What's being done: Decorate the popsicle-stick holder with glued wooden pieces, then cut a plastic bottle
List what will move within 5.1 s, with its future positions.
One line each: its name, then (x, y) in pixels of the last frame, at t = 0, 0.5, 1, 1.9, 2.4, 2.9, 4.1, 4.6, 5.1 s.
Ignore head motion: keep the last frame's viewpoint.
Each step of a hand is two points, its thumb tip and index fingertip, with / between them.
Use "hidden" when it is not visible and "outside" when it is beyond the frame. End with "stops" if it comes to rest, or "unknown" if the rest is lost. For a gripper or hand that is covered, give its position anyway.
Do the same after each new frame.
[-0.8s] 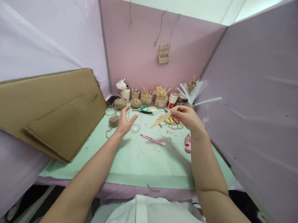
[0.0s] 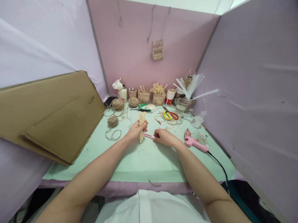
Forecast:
bunch of wooden popsicle sticks: (142, 127) (148, 126) (146, 127) (149, 128) (153, 129) (150, 131) hidden hidden (147, 139)
pink utility knife: (153, 138) (158, 125) (159, 126) (162, 127) (162, 127) (162, 127) (162, 127) (162, 127) hidden
left hand: (149, 123)/(147, 123) (155, 128)/(152, 129) (153, 133)/(153, 131) (151, 139)/(158, 135) (147, 123)/(152, 128) (153, 135)/(154, 132) (148, 136)/(156, 136) (149, 139)/(157, 138) (145, 128)/(153, 136)
right hand: (155, 140)/(156, 139) (155, 125)/(153, 123) (151, 131)/(148, 126) (201, 190)/outside (153, 124)/(155, 126) (149, 130)/(147, 127) unknown

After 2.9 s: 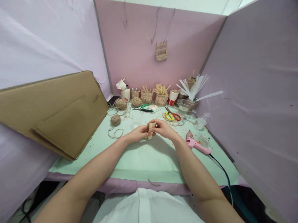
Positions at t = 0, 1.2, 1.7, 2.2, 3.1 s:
bunch of wooden popsicle sticks: (151, 131) hidden hidden (147, 137) (150, 131)
left hand: (154, 134)/(155, 132) (149, 135)/(157, 135) (150, 138)/(158, 137) (146, 127)/(154, 135) (153, 132)/(152, 131)

